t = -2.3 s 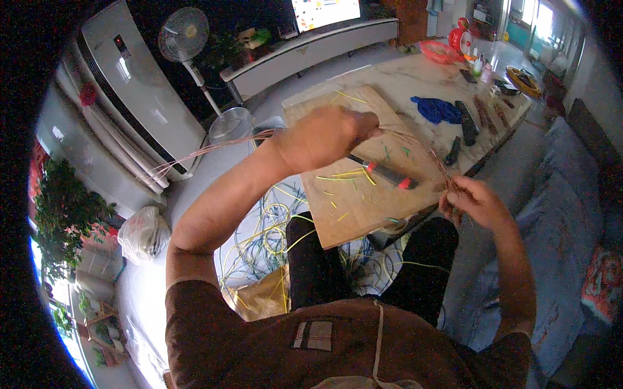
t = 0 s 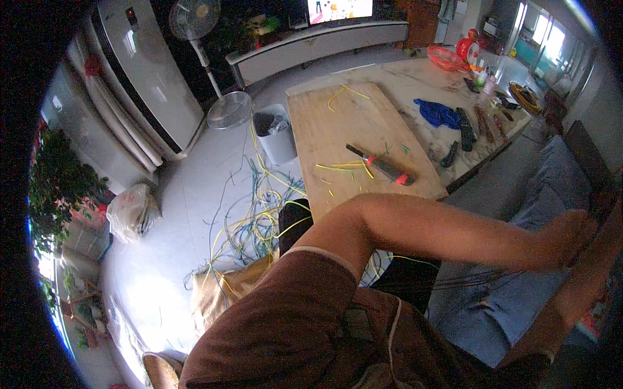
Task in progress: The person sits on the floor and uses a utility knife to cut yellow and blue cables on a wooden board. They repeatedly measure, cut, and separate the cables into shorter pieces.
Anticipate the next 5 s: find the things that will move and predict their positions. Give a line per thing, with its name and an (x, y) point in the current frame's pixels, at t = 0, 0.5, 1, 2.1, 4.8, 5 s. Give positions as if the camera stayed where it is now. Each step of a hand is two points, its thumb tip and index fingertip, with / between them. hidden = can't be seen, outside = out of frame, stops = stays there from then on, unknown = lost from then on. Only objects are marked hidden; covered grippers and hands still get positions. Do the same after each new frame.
bundle of bare copper wires: (555, 272) (549, 166) (362, 103) (340, 162) (482, 121) (459, 125)

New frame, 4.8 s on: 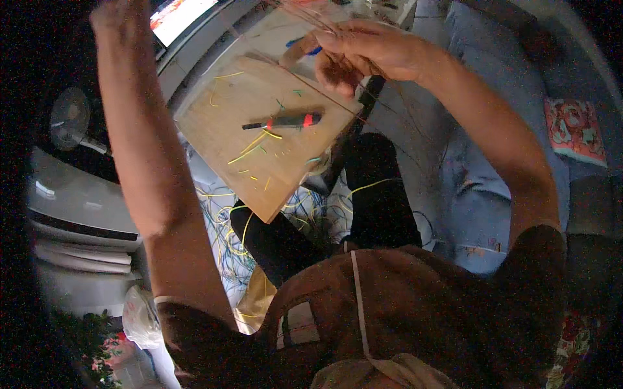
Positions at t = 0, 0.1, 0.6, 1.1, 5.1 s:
bundle of bare copper wires: (302, 17) (284, 40) (254, 82) (217, 96) (250, 18)
right hand: (304, 54)/(283, 65) (316, 86)/(296, 98) (372, 173)/(320, 158) (356, 133)/(353, 137) (218, 61)/(196, 120)

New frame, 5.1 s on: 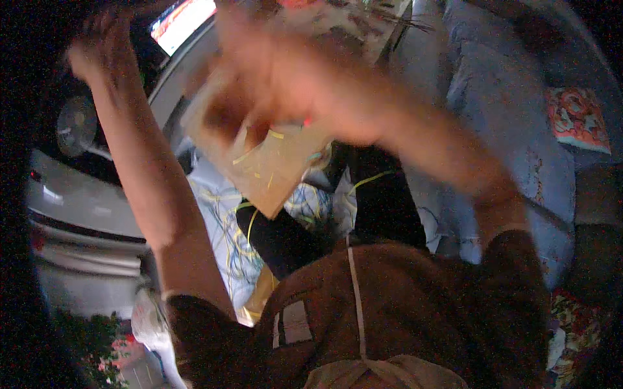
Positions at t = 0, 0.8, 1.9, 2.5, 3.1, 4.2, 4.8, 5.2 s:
bundle of bare copper wires: (253, 8) (308, 78) (291, 105) (314, 90) (324, 100) (295, 127) (296, 117) (292, 105)
right hand: (225, 41)/(208, 96) (324, 39)/(320, 41) (339, 57)/(325, 58) (373, 44)/(355, 43) (387, 50)/(375, 60) (305, 145)/(311, 145) (314, 85)/(315, 98) (367, 36)/(362, 46)

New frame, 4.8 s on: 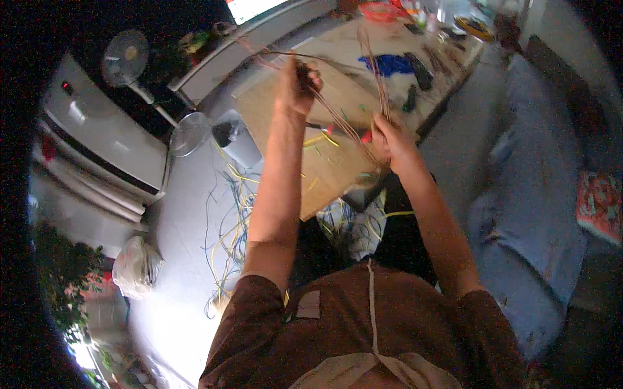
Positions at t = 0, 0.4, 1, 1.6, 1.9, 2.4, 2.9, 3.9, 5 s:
bundle of bare copper wires: (355, 138) (356, 126) (353, 120) (357, 119) (359, 111) (351, 111) (341, 97) (376, 107) (339, 105)
left hand: (284, 53)/(298, 65) (263, 116)/(280, 120) (297, 80)/(319, 91) (322, 76)/(349, 94) (335, 78)/(355, 88) (331, 86)/(351, 90) (325, 81)/(340, 92) (349, 112)/(333, 108) (320, 66)/(317, 70)
right hand: (380, 113)/(378, 126) (442, 84)/(437, 93) (430, 105)/(420, 122) (382, 125)/(383, 139) (364, 144)/(359, 138) (355, 166)/(350, 145) (348, 150)/(348, 148) (421, 165)/(412, 162) (348, 150)/(348, 150)

